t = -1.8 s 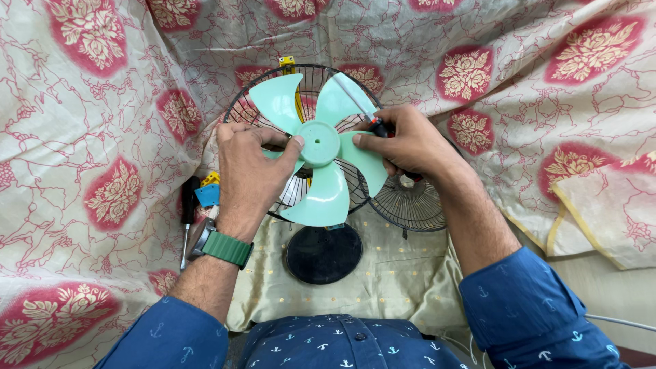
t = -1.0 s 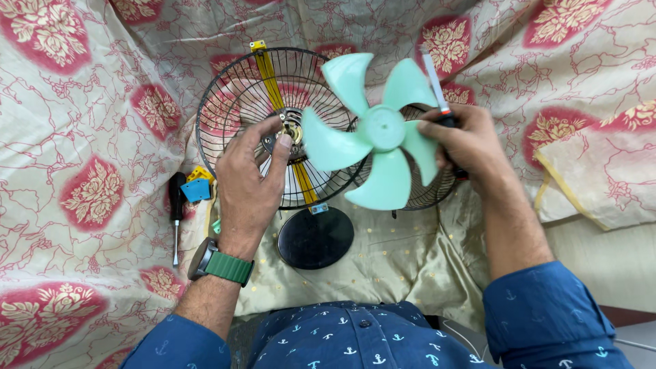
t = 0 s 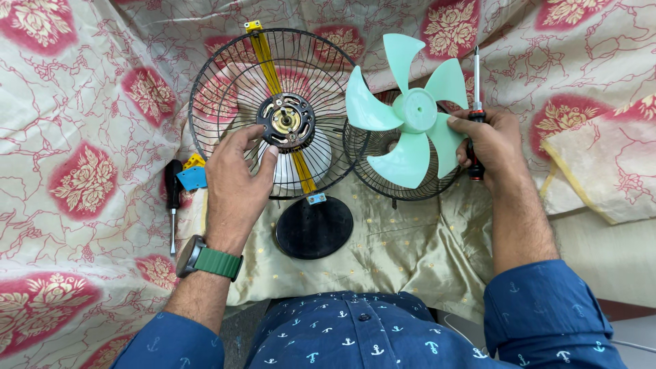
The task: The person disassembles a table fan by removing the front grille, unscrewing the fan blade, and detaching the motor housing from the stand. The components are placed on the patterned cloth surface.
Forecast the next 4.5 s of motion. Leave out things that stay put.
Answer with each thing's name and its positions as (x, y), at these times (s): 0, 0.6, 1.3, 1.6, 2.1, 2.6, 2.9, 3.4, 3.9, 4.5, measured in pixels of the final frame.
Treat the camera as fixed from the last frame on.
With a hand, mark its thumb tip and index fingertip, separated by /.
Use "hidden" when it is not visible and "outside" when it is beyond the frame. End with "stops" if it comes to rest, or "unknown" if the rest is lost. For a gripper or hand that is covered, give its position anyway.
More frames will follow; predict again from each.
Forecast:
mint green fan blade: (418, 110) (390, 107) (375, 103) (374, 69) (405, 76) (425, 62) (381, 73) (320, 98) (400, 74) (500, 112)
red and black screwdriver: (477, 115) (459, 110) (450, 106) (463, 101) (442, 97) (488, 115) (485, 105) (421, 106) (478, 107) (563, 145)
left hand: (273, 149)/(260, 128) (312, 108)/(303, 99) (302, 107)/(297, 104) (296, 96)/(292, 96) (335, 116)/(333, 114) (359, 129)/(369, 111) (313, 146)/(321, 128) (270, 152)/(263, 133) (321, 115)/(312, 87) (435, 159)/(461, 133)
right hand: (452, 120)/(453, 121) (428, 117)/(431, 118) (414, 113)/(418, 113) (427, 93)/(441, 94) (411, 90)/(412, 105) (556, 72)/(471, 82) (454, 105)/(450, 91) (396, 108)/(397, 110) (497, 72)/(447, 82) (614, 118)/(522, 122)

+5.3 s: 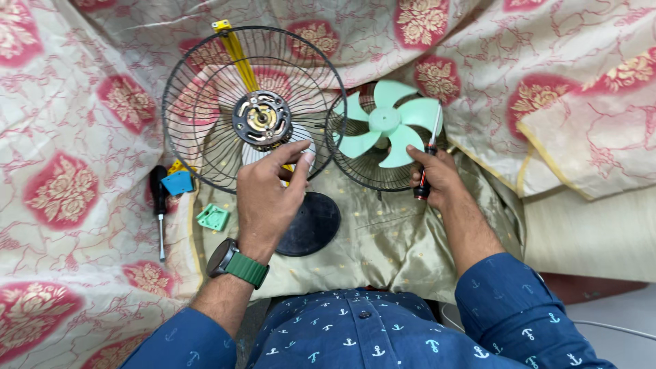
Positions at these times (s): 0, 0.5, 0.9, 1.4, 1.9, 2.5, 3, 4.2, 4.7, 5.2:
mint green fan blade: (385, 120) (380, 136) (376, 140) (339, 145) stops
red and black screwdriver: (430, 152) (418, 159) (420, 154) (391, 114) (362, 112) (366, 132) (352, 131) (317, 142) (297, 159) (293, 169)
left hand: (310, 158)/(308, 143) (274, 164)/(271, 149) (267, 166)/(264, 153) (233, 166)/(229, 155) (190, 174)/(186, 163) (238, 170)/(235, 158) (293, 211)/(294, 188) (282, 210)/(279, 186) (278, 212)/(274, 188) (277, 213)/(273, 189)
right hand: (408, 148)/(418, 154) (398, 165)/(406, 166) (403, 159)/(409, 155) (387, 125)/(384, 107) (351, 100)/(348, 109) (362, 128)/(355, 125) (358, 148)/(368, 122) (300, 134)/(335, 76) (287, 154)/(312, 113) (283, 167)/(307, 127)

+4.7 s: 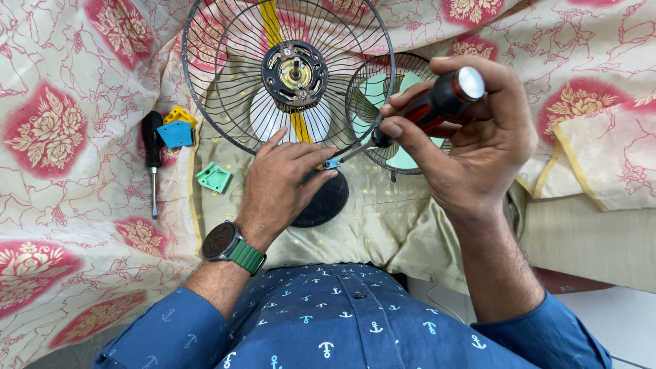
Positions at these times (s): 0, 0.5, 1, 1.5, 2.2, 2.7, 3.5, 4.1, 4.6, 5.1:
red and black screwdriver: (405, 121) (393, 133) (390, 136) (387, 137) (386, 132) (386, 133) (384, 136) (385, 134) (389, 132) (386, 138)
right hand: (390, 114)/(444, 69) (378, 129)/(427, 86) (370, 143)/(413, 98) (370, 144)/(404, 89) (375, 140)/(411, 86) (395, 126)/(418, 72) (375, 121)/(425, 62) (382, 120)/(432, 68) (391, 117)/(435, 60) (382, 123)/(424, 70)

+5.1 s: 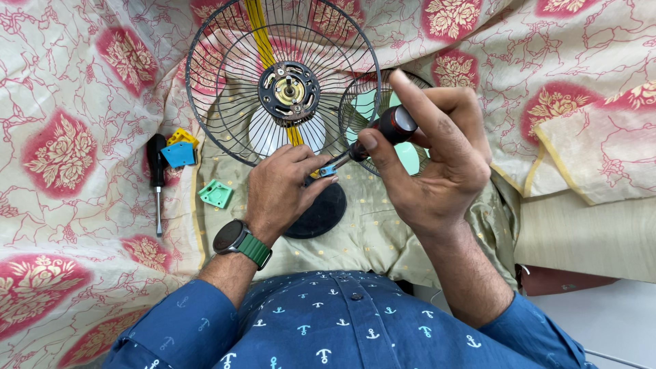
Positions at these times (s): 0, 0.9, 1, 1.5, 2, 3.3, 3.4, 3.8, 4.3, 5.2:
red and black screwdriver: (369, 144) (369, 142) (368, 142) (375, 135) (379, 134) (379, 137) (379, 134) (380, 133) (383, 138) (360, 160)
right hand: (365, 130)/(399, 80) (361, 132)/(389, 84) (365, 132)/(396, 80) (378, 123)/(424, 69) (384, 121)/(421, 66) (389, 121)/(422, 80) (405, 121)/(425, 73) (398, 118)/(427, 62) (405, 119)/(433, 68) (329, 174)/(344, 165)

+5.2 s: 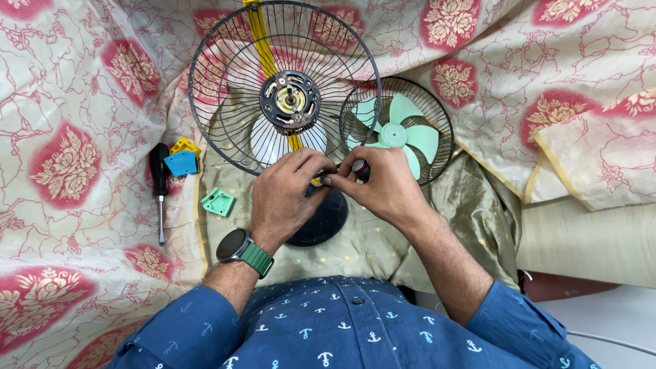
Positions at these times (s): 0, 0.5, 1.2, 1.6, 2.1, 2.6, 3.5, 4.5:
red and black screwdriver: (360, 168) (354, 172) (351, 174) (356, 172) (350, 172) (348, 174) (356, 174) (406, 195)
small blue plastic clip: (325, 179) (324, 179) (325, 181) (326, 181) (325, 182) (326, 182) (327, 184) (357, 161)
right hand: (329, 182)/(344, 173) (333, 180)/(337, 170) (333, 180)/(337, 171) (332, 176)/(345, 174) (330, 183)/(338, 173) (335, 183)/(338, 174) (333, 179)/(347, 176) (366, 164)/(369, 162)

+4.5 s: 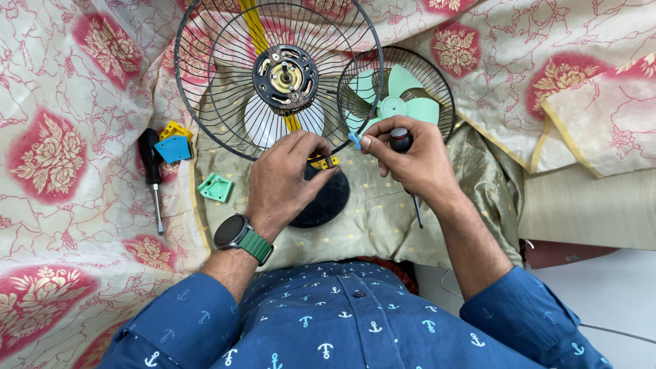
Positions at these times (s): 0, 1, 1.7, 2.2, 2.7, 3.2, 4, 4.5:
red and black screwdriver: (407, 172) (394, 184) (391, 188) (426, 185) (419, 211) (381, 180) (447, 172) (432, 207)
small blue plastic clip: (355, 139) (345, 146) (344, 147) (341, 123) (287, 146) (322, 162) (350, 175) (372, 160)
black wire front grille: (396, 105) (396, 105) (396, 105) (396, 105) (396, 105) (396, 105) (396, 105) (409, 110)
small metal screw: hidden (335, 133) hidden hidden hidden hidden (366, 176) (366, 176)
left hand: (335, 171)/(323, 151) (343, 169)/(329, 135) (344, 158)/(341, 140) (340, 130)/(338, 118) (281, 151)/(283, 145) (330, 196)/(324, 199) (353, 181)/(349, 177) (357, 183)/(354, 173)
right hand: (364, 142)/(368, 140) (357, 143)/(352, 144) (354, 149)/(351, 159) (397, 138)/(396, 142) (381, 174)/(384, 177) (367, 180)/(370, 176) (430, 150)/(442, 155) (432, 161)/(433, 166)

